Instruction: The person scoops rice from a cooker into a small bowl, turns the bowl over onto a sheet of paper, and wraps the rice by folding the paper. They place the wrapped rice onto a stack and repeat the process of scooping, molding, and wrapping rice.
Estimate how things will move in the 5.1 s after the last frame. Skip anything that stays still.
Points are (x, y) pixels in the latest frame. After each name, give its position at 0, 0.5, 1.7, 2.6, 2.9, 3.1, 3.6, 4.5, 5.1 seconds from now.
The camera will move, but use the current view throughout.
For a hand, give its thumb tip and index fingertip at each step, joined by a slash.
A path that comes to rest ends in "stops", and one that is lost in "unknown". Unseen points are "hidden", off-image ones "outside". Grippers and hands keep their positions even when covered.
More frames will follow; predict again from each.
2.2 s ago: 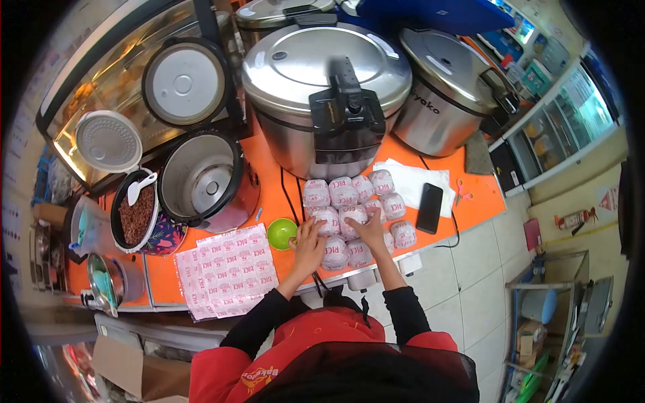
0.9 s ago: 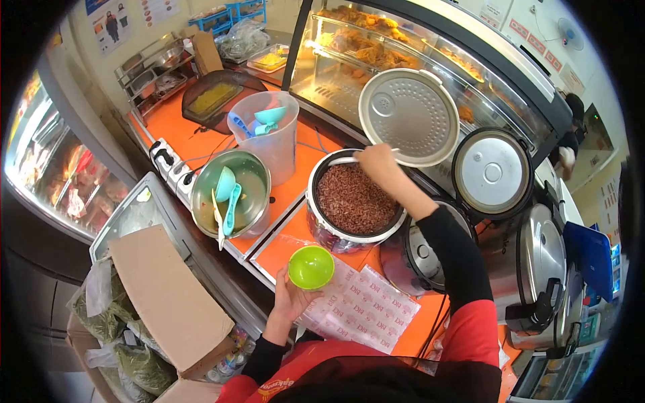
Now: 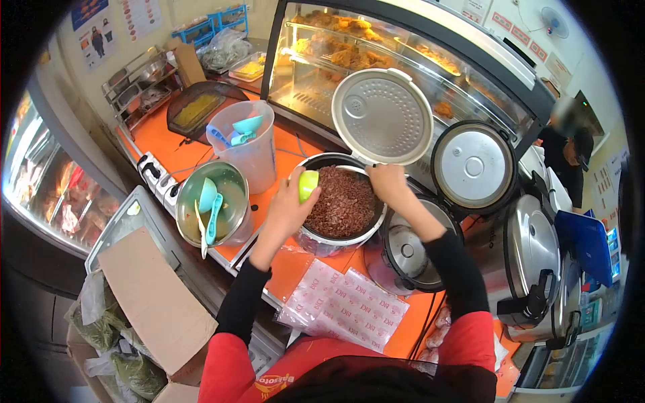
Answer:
small green bowl: (307, 185) (329, 179) (327, 183) (262, 191) (282, 191) (299, 185) (323, 185) (289, 191) (387, 335)
white rice paddle: (361, 171) (372, 186) (360, 170) (324, 184) (329, 182) (339, 174) (333, 184) (354, 203) (331, 200)
molded portion of red rice: hidden hidden (329, 179) (262, 189) (283, 188) (301, 183) (298, 184) (290, 188) (385, 333)
left hand: (316, 192)/(298, 169) (338, 184)/(322, 163) (316, 166)/(329, 171) (243, 188)/(260, 179) (261, 182)/(278, 179) (282, 174)/(291, 172) (313, 172)/(314, 171) (273, 202)/(279, 182) (344, 334)/(347, 308)
right hand: (373, 179)/(371, 179) (382, 197)/(384, 197) (373, 183)/(381, 187) (328, 185)/(339, 188) (332, 185)/(338, 196) (348, 180)/(350, 187) (353, 204)/(355, 199) (324, 216)/(333, 181) (396, 338)/(389, 325)

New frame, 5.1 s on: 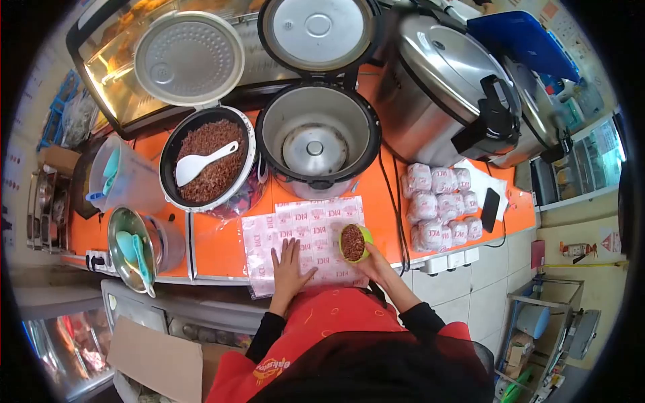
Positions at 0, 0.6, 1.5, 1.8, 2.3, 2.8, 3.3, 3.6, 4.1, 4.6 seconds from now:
small green bowl: (354, 243) (317, 244) (381, 206) stops
molded portion of red rice: (352, 242) (338, 242) (319, 241) stops
left hand: (314, 268)/(297, 243) (315, 269)/(292, 237) (306, 272)/(307, 269) (304, 283)/(308, 265) (295, 259)/(288, 254) (286, 253)/(280, 251) (288, 258)/(279, 250) (282, 241)/(284, 237) (323, 287)/(326, 278) (310, 268)/(307, 265)
right hand: (361, 243)/(348, 232) (318, 259)/(315, 233) (344, 292)/(342, 278) (361, 276)/(360, 270) (362, 253)/(362, 250) (348, 249)/(351, 240) (328, 255)/(333, 232) (336, 221)/(327, 202) (335, 228)/(332, 218) (338, 232)/(333, 222)

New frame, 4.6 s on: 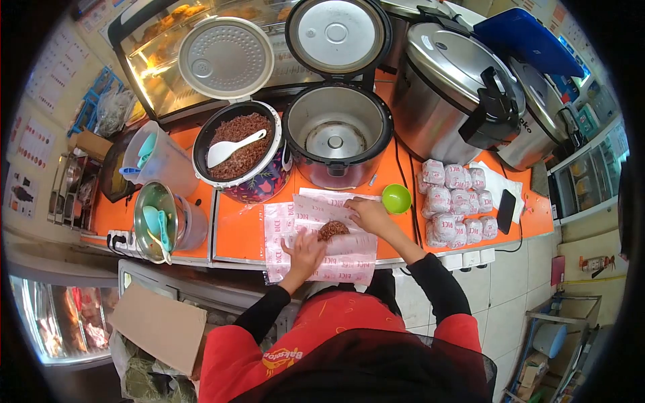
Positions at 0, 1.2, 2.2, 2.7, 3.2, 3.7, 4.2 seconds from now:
left hand: (325, 252)/(322, 249) (314, 239)/(318, 233) (314, 239)/(315, 232) (320, 227)/(326, 206) (321, 245)/(325, 230) (320, 226)/(324, 212) (338, 252)/(325, 224)
right hand: (354, 217)/(348, 207) (354, 251)/(350, 245) (361, 249)/(358, 244) (357, 226)/(353, 205) (357, 244)/(353, 230) (357, 222)/(353, 210) (351, 253)/(355, 228)

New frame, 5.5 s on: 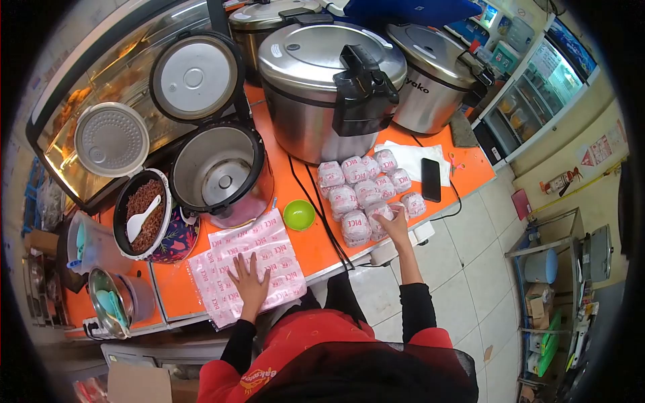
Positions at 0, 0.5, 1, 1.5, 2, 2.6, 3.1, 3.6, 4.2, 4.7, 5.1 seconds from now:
small green bowl: (298, 215) (298, 215) (266, 241) (179, 290) (156, 258) (161, 256) (155, 258) (170, 274) (204, 267) (228, 266) (230, 269)
white rice paddle: (141, 219) (141, 219) (141, 219) (136, 224) (123, 193) (141, 203) (129, 208) (118, 203) (155, 240) (159, 239) (161, 244)
left hand: (269, 273)/(253, 256) (284, 242)/(267, 228) (257, 245)/(262, 235) (166, 298)/(180, 276) (144, 266)/(156, 245) (149, 267)/(156, 250) (146, 268)/(151, 250) (159, 281)/(168, 264) (196, 268)/(208, 255) (213, 265)/(227, 254) (213, 265)/(229, 255)
right hand: (375, 216)/(391, 207) (418, 208)/(424, 202) (182, 196)/(175, 192) (147, 210)/(141, 214) (125, 191)/(127, 186) (140, 203)/(143, 199) (129, 215)/(133, 208) (128, 199)/(125, 193) (165, 243)/(158, 228) (173, 241)/(165, 227) (174, 246)/(165, 232)

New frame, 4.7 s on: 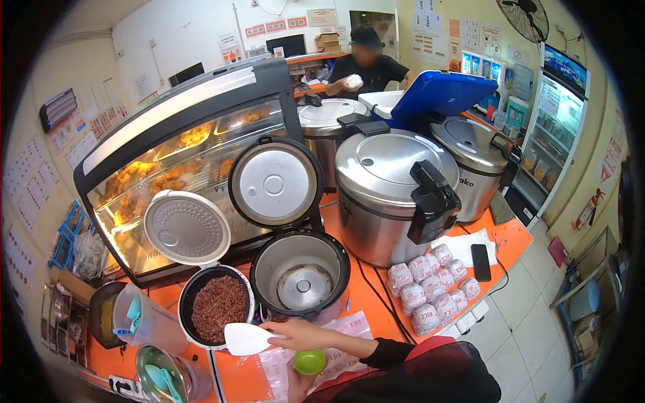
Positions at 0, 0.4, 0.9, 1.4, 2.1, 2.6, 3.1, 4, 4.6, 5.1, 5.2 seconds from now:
small green bowl: (309, 362) (309, 363) (293, 373) (247, 366) (190, 318) (214, 317) (214, 309) (196, 312) stops
white rice paddle: (252, 339) (254, 343) (263, 358) (221, 318) (211, 280) (233, 294) (219, 302) (207, 304) (206, 298) (202, 306) (201, 306)
molded portion of red rice: hidden hidden hidden hidden hidden hidden hidden hidden (183, 312) (191, 329) (192, 332)
left hand: (293, 360)/(306, 351) (292, 360)/(306, 351) (277, 372)/(286, 361) (226, 372)/(240, 355) (199, 321)/(175, 314) (213, 303)/(193, 304) (210, 295)/(194, 301) (186, 308)/(181, 303) (184, 311)/(181, 306) stops
right hand: (272, 342)/(260, 328) (273, 347)/(261, 333) (280, 359)/(271, 345) (225, 313)/(214, 308) (216, 281)/(208, 276) (235, 299)/(238, 296) (228, 313)/(221, 300) (206, 307)/(223, 314) (205, 301)/(220, 308) (201, 307)/(218, 309) (200, 307)/(216, 311)

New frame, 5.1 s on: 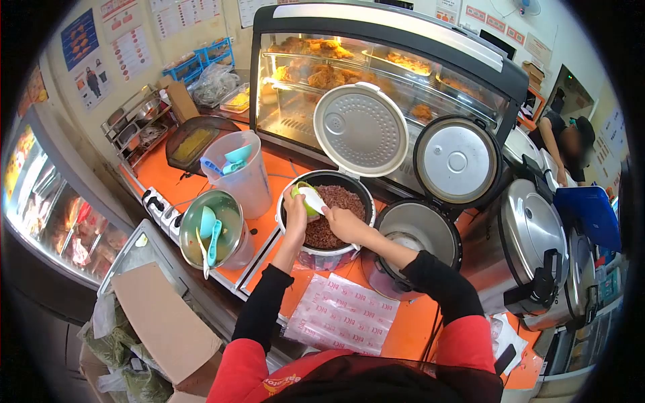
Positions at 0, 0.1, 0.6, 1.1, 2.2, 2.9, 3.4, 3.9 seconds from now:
small green bowl: (305, 200) (305, 201) (310, 250) (350, 323) (425, 326) stops
white rice paddle: (315, 201) (314, 202) (331, 199) stops
molded portion of red rice: (309, 219) (309, 224) (308, 251) hidden (367, 331) stops
left hand: (298, 195)/(297, 187) (297, 196)/(295, 188) (296, 271)/(292, 252) (342, 345)/(330, 312) (307, 339)/(308, 326) (321, 321)/(321, 319) (328, 331)/(325, 329) (326, 319)/(326, 307)
right hand: (325, 205)/(333, 218) (323, 205)/(330, 218) (315, 275)/(320, 239) (345, 335)/(354, 311) (361, 362)/(363, 357) (380, 343)/(382, 339) (380, 332)/(385, 326) (380, 328)/(388, 313)

